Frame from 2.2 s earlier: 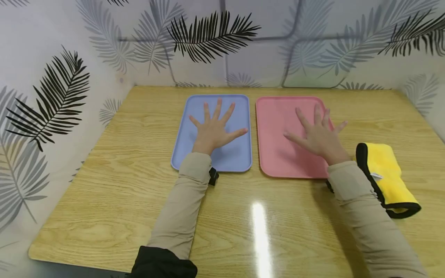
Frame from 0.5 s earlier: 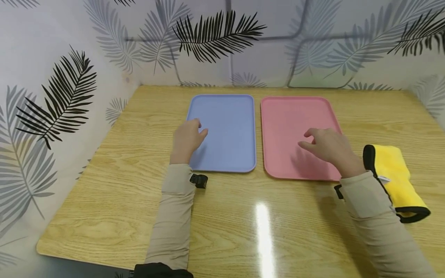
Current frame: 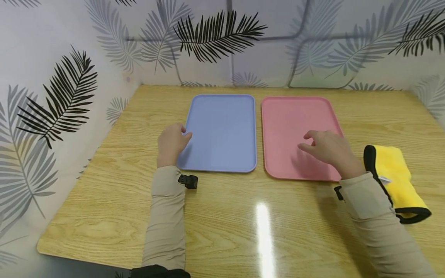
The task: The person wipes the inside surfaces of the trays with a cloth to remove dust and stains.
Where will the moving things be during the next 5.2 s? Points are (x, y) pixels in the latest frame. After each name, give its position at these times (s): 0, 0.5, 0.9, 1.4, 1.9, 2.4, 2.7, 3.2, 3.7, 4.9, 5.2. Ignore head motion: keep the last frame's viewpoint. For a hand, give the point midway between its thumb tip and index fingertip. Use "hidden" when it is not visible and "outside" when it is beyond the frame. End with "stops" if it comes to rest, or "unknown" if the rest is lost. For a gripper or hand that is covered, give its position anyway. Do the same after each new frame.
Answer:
blue plastic tray: (220, 132) (220, 132) (220, 132) (220, 131) (220, 130) (221, 130) (222, 128) (237, 125) (256, 124) (265, 128) (265, 129)
left hand: (192, 134) (186, 145) (187, 145) (185, 144) (189, 139) (192, 138) (193, 139) (206, 141) (221, 142) (229, 144) (229, 144)
right hand: (296, 143) (296, 144) (297, 145) (298, 146) (298, 147) (299, 147) (300, 148) (301, 149) (308, 150) (351, 158) (369, 166)

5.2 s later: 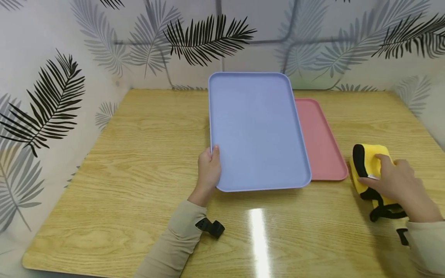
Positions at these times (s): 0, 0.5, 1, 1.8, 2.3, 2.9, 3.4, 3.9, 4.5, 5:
blue plastic tray: (257, 130) (257, 131) (257, 130) (256, 130) (257, 130) (261, 132) (263, 133) (266, 135) (268, 136) (272, 138)
yellow cloth with black trim: (378, 179) (378, 179) (374, 179) (376, 165) (361, 127) (331, 117) (298, 110) (270, 102) (250, 96) (250, 94)
left hand: (222, 147) (222, 147) (221, 148) (220, 147) (221, 148) (224, 149) (226, 148) (229, 150) (231, 152) (233, 152)
right hand: (357, 164) (355, 168) (351, 170) (359, 165) (346, 130) (319, 121) (290, 114) (265, 107) (247, 102) (247, 101)

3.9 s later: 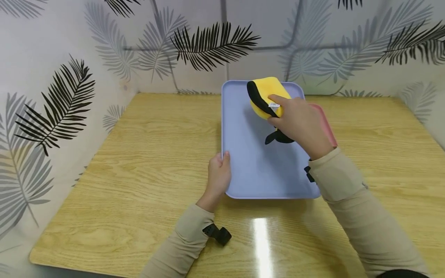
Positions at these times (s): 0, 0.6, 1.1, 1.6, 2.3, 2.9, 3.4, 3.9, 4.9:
blue plastic tray: (268, 138) (271, 140) (274, 142) (280, 144) (281, 144) (277, 142) (277, 141) (278, 143) (280, 144)
yellow cloth with black trim: (272, 106) (253, 100) (253, 98) (259, 95) (272, 96) (289, 99) (309, 103) (315, 106) (293, 103)
left hand: (232, 153) (234, 155) (236, 155) (240, 157) stops
right hand: (267, 111) (250, 106) (250, 105) (254, 104) (267, 104) (282, 105) (297, 108) (303, 112) (282, 109)

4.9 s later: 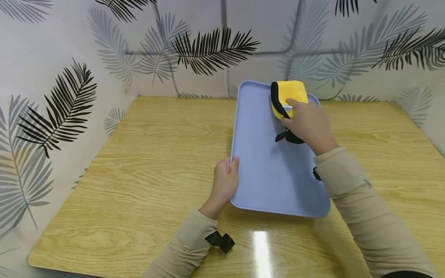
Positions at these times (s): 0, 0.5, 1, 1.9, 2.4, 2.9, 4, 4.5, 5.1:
blue plastic tray: (280, 148) (284, 150) (284, 148) (278, 145) (271, 141) (272, 141) (276, 143) (274, 141) (271, 140)
yellow cloth with black trim: (291, 107) (267, 107) (260, 109) (285, 109) (307, 115) (301, 115) (252, 117) (264, 116) (299, 118)
right hand: (281, 113) (260, 115) (254, 118) (276, 118) (295, 122) (290, 122) (247, 127) (259, 126) (288, 126)

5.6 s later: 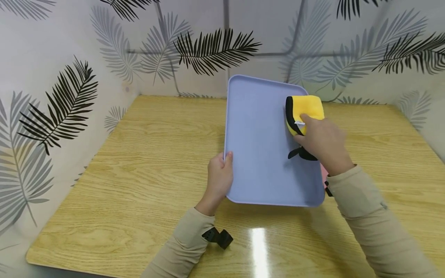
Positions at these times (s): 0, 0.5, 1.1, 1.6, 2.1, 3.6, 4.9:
blue plastic tray: (271, 140) (270, 139) (276, 140) (273, 138) (269, 137) (272, 137) (264, 131)
yellow cloth with black trim: (307, 122) (282, 120) (251, 124) (261, 125) (292, 127) (245, 135) (300, 131)
left hand: (235, 154) (234, 154) (237, 158) (231, 156) (230, 154) (228, 155) (221, 151)
right hand: (293, 129) (270, 127) (244, 133) (255, 134) (281, 134) (239, 145) (287, 139)

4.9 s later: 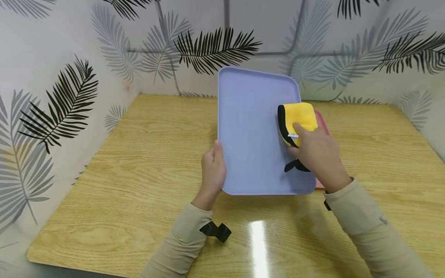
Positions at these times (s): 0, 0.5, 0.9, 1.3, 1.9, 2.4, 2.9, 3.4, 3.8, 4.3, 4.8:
yellow cloth with black trim: (300, 130) (283, 129) (247, 138) (239, 141) (274, 139) (299, 140) (291, 142) (250, 147) (237, 151) (251, 153) (283, 151)
right hand: (287, 138) (272, 137) (242, 147) (236, 152) (268, 148) (287, 147) (278, 149) (243, 156) (234, 160) (249, 166) (277, 160)

